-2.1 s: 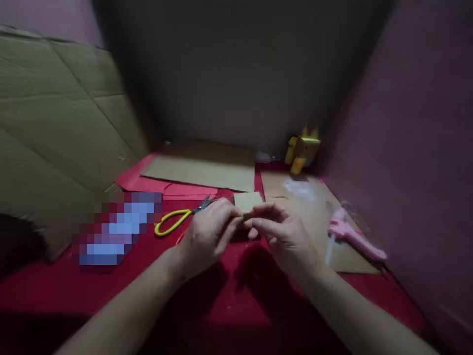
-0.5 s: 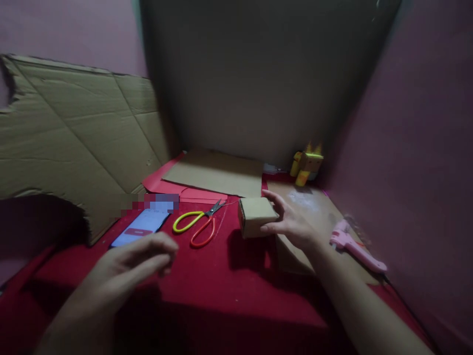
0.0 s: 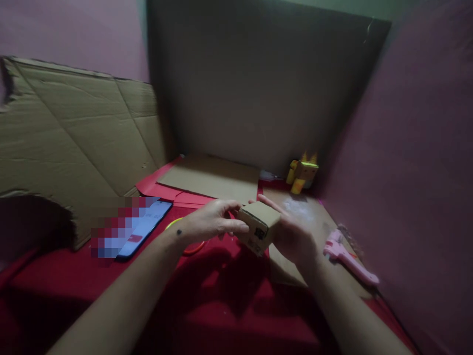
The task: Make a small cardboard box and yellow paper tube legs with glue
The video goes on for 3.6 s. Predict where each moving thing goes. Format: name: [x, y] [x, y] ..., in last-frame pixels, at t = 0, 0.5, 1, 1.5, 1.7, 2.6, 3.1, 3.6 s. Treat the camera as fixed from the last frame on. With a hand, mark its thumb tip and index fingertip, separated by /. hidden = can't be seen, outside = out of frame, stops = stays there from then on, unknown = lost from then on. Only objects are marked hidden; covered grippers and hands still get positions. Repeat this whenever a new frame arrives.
small cardboard box: [258, 227] [265, 228] [261, 232] [260, 233] [260, 232] [254, 237] stops
left hand: [249, 226]/[252, 219] [259, 232]/[262, 206] [258, 238]/[263, 205] [256, 240]/[263, 207] [256, 239]/[262, 206] [244, 228]/[244, 212] [251, 259]/[240, 215] [253, 261]/[237, 214]
right hand: [277, 217]/[261, 198] [272, 213]/[259, 201] [268, 218]/[259, 202] [267, 219]/[258, 203] [268, 218]/[259, 204] [294, 228]/[290, 209] [347, 260]/[349, 239] unknown

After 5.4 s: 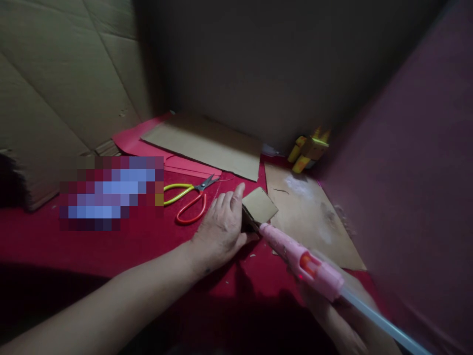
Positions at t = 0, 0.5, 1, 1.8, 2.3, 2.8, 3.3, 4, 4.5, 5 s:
small cardboard box: [258, 210] [256, 209] [254, 210] [259, 217] [258, 217] [255, 218] [254, 218] stops
pink hot glue gun: [307, 264] [336, 242] [335, 237] [333, 229] stops
left hand: [252, 228]/[247, 185] [251, 230]/[244, 184] [250, 232]/[238, 185] [248, 218]/[253, 206] [248, 218]/[249, 209] [247, 219]/[251, 214] [250, 217]/[257, 213] [247, 206]/[253, 210] [243, 205]/[247, 220] [242, 207]/[246, 214]
right hand: [291, 262]/[277, 238] [335, 262]/[325, 235] unknown

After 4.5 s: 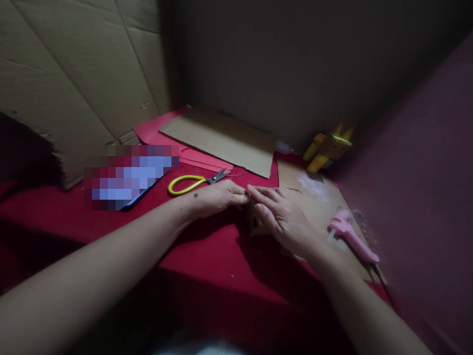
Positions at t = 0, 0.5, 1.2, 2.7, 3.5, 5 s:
small cardboard box: [261, 216] [261, 217] [260, 216] [262, 202] [258, 203] [261, 205]
pink hot glue gun: [350, 235] [350, 235] [350, 235] [350, 235] [350, 235] [367, 257]
left hand: [254, 200]/[257, 215] [252, 202]/[256, 210] [253, 198]/[251, 202] [245, 196]/[247, 171] [251, 215]/[255, 179] [265, 197]/[258, 187]
right hand: [257, 206]/[245, 188] [257, 206]/[246, 188] [257, 206]/[245, 188] [283, 194]/[270, 182] [262, 223]/[267, 182] [389, 317]/[350, 267]

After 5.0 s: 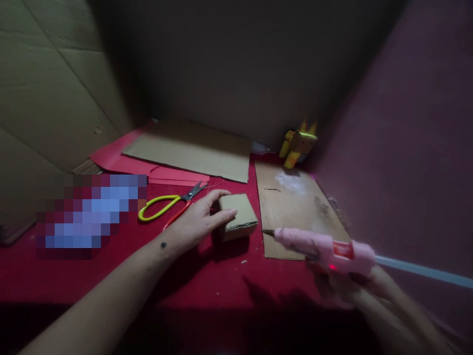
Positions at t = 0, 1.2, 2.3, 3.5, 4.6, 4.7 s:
pink hot glue gun: [329, 253] [288, 242] [302, 236] [330, 218] stops
left hand: [238, 209]/[233, 197] [239, 210]/[234, 200] [239, 211]/[234, 200] [238, 209]/[233, 196] [243, 229]/[238, 196] [244, 228]/[240, 197]
right hand: [352, 307]/[318, 265] [294, 277]/[266, 249] [306, 255]/[278, 234] [331, 232]/[323, 214] [247, 237]/[247, 198] [246, 237]/[247, 198]

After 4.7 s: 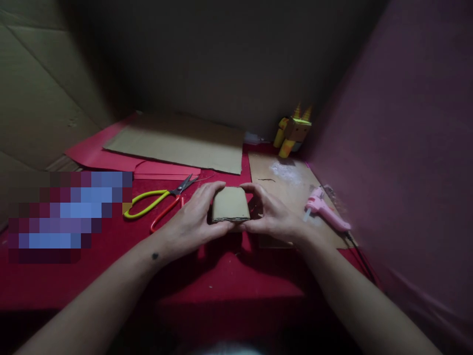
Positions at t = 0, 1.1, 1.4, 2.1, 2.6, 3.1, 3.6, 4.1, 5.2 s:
left hand: [235, 220]/[230, 188] [231, 219]/[233, 217] [232, 217]/[233, 218] [232, 217]/[232, 217] [230, 218]/[231, 218] [222, 220]/[231, 216] [223, 221]/[231, 217] [224, 219]/[230, 216] [235, 219]/[232, 217]
right hand: [238, 229]/[238, 189] [237, 224]/[247, 217] [236, 223]/[246, 217] [237, 221]/[244, 217] [238, 220]/[244, 217] [239, 221]/[244, 218] [242, 223]/[246, 217] [244, 220]/[246, 218] [240, 221]/[242, 218]

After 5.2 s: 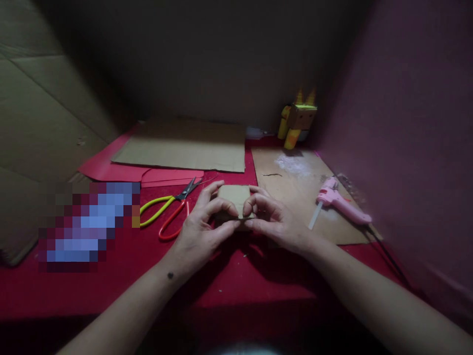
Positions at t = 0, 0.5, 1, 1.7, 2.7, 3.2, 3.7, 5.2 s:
left hand: [238, 221]/[235, 219] [234, 223]/[235, 220] [227, 223]/[231, 213] [226, 222]/[232, 218] [233, 219]/[235, 221] [232, 221]/[238, 224] [232, 219]/[237, 223] [225, 221]/[231, 218]
right hand: [243, 223]/[246, 220] [240, 222]/[239, 214] [241, 221]/[240, 215] [241, 224]/[240, 219] [244, 227]/[242, 215] [254, 225]/[242, 215] [245, 227]/[241, 211] [240, 226]/[240, 215]

